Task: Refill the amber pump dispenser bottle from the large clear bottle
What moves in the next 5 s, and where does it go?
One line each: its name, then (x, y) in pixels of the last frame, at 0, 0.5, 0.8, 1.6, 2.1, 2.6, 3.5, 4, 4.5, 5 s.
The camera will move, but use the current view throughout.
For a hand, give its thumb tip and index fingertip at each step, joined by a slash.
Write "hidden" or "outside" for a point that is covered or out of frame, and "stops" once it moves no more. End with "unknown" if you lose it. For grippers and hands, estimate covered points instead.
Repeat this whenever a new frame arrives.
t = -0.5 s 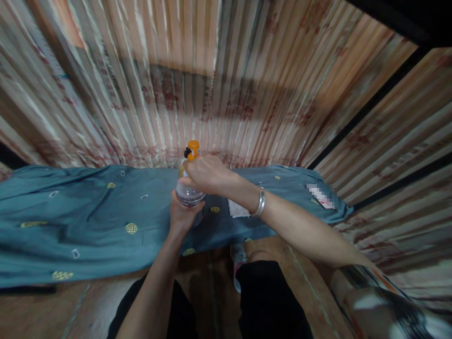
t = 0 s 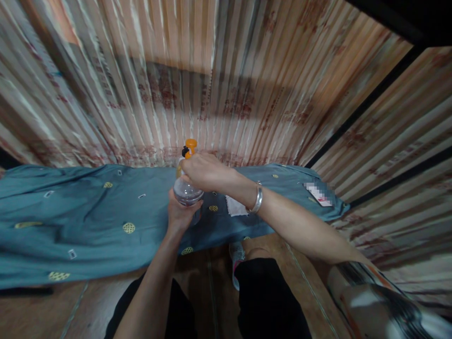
white bottle cap: (209, 175) (231, 177) (276, 208) (282, 209) stops
amber dispenser bottle: (180, 169) (180, 169) (180, 169) (180, 169) (191, 166) (212, 179) (236, 192) (241, 190) stops
orange pump head with tube: (191, 147) (191, 147) (191, 147) (191, 147) (191, 150) (215, 150) (237, 170) (241, 170) stops
left hand: (201, 200)/(182, 187) (201, 200)/(182, 188) (200, 199)/(180, 188) (201, 200)/(170, 182) (201, 201)/(170, 183) (207, 207)/(169, 181) (235, 207)/(208, 183) stops
right hand: (183, 175)/(182, 172) (231, 183)/(225, 174) (272, 211)/(273, 206) (230, 180)/(230, 170) (183, 164)/(185, 157) (205, 160)/(209, 156) (222, 184)/(226, 180) (225, 185)/(228, 179) (225, 187)/(226, 179) (225, 186)/(224, 177)

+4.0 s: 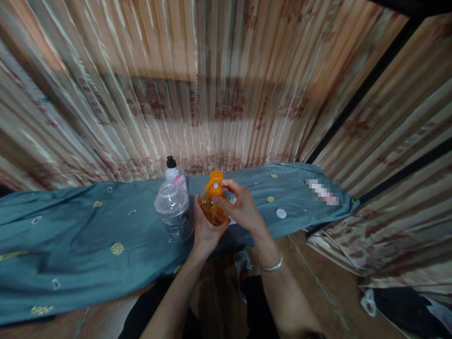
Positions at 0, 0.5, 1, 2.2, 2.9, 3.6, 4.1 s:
orange pump head with tube: (215, 183) (215, 184) (215, 183) (217, 183) (217, 185) (226, 157) (276, 122)
right hand: (210, 196)/(214, 189) (210, 198)/(211, 189) (209, 198)/(209, 188) (204, 197)/(216, 185) (211, 198)/(212, 190) (215, 173)/(220, 165) (248, 142)/(262, 132)

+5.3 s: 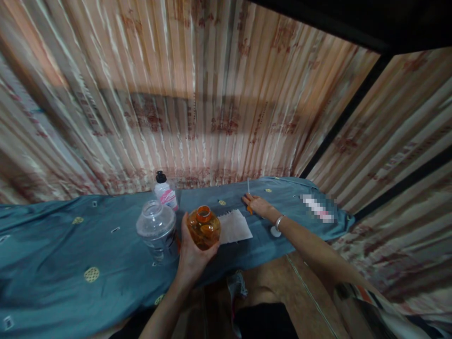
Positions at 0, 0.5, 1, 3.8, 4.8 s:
large clear bottle: (158, 232) (158, 232) (158, 232) (150, 240) (149, 234)
left hand: (216, 239)/(186, 213) (216, 243)/(186, 215) (217, 246)/(187, 217) (167, 276)/(151, 259) (131, 256)/(155, 242)
right hand: (247, 209)/(243, 202) (255, 210)/(247, 199) (225, 221)/(216, 206) (115, 296)/(169, 208) (193, 250)/(233, 209)

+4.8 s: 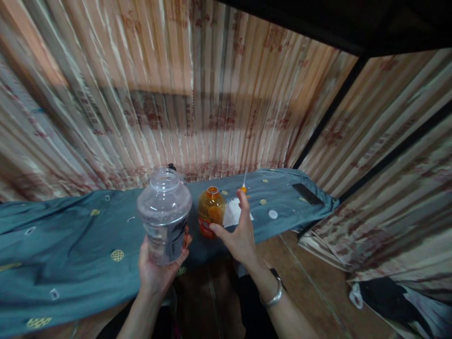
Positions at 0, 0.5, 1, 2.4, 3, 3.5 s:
large clear bottle: (165, 218) (176, 209) (194, 214) (200, 214) stops
amber dispenser bottle: (211, 211) (217, 203) (236, 192) stops
left hand: (154, 236)/(172, 224) (162, 225)/(177, 217) (177, 226)/(186, 219) (182, 226)/(188, 221) (182, 224)/(188, 220) (180, 223)/(185, 218)
right hand: (208, 226)/(238, 192) (208, 211)/(219, 198) (229, 200)/(239, 187) (233, 203)/(243, 186) stops

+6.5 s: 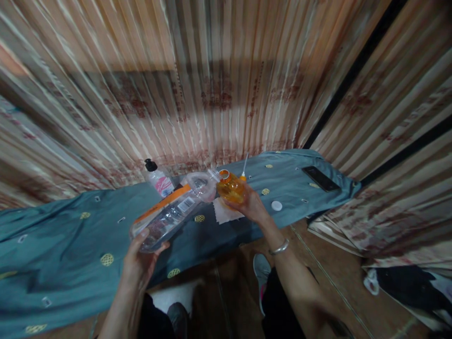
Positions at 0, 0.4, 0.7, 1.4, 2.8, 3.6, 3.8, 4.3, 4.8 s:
left hand: (155, 227)/(151, 221) (153, 227)/(151, 218) (151, 226)/(147, 218) (151, 224)/(146, 224) (149, 223)/(145, 225) (148, 225)/(145, 219) (147, 224)/(144, 219) (148, 224)/(144, 214) (147, 223)/(142, 219)

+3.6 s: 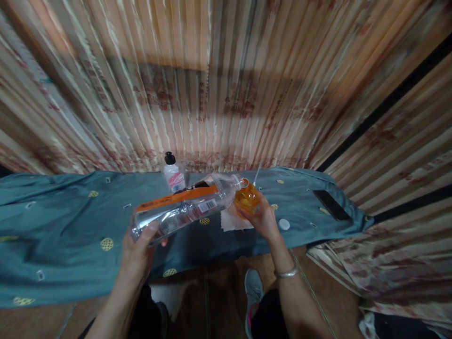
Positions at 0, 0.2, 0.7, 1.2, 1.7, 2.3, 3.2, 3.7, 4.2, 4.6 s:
left hand: (163, 218)/(158, 211) (163, 217)/(157, 210) (164, 218)/(158, 206) (164, 216)/(155, 210) (164, 217)/(156, 206) (164, 216)/(157, 208) (162, 215)/(157, 205) (164, 215)/(156, 202) (161, 217)/(155, 205) (161, 216)/(153, 203)

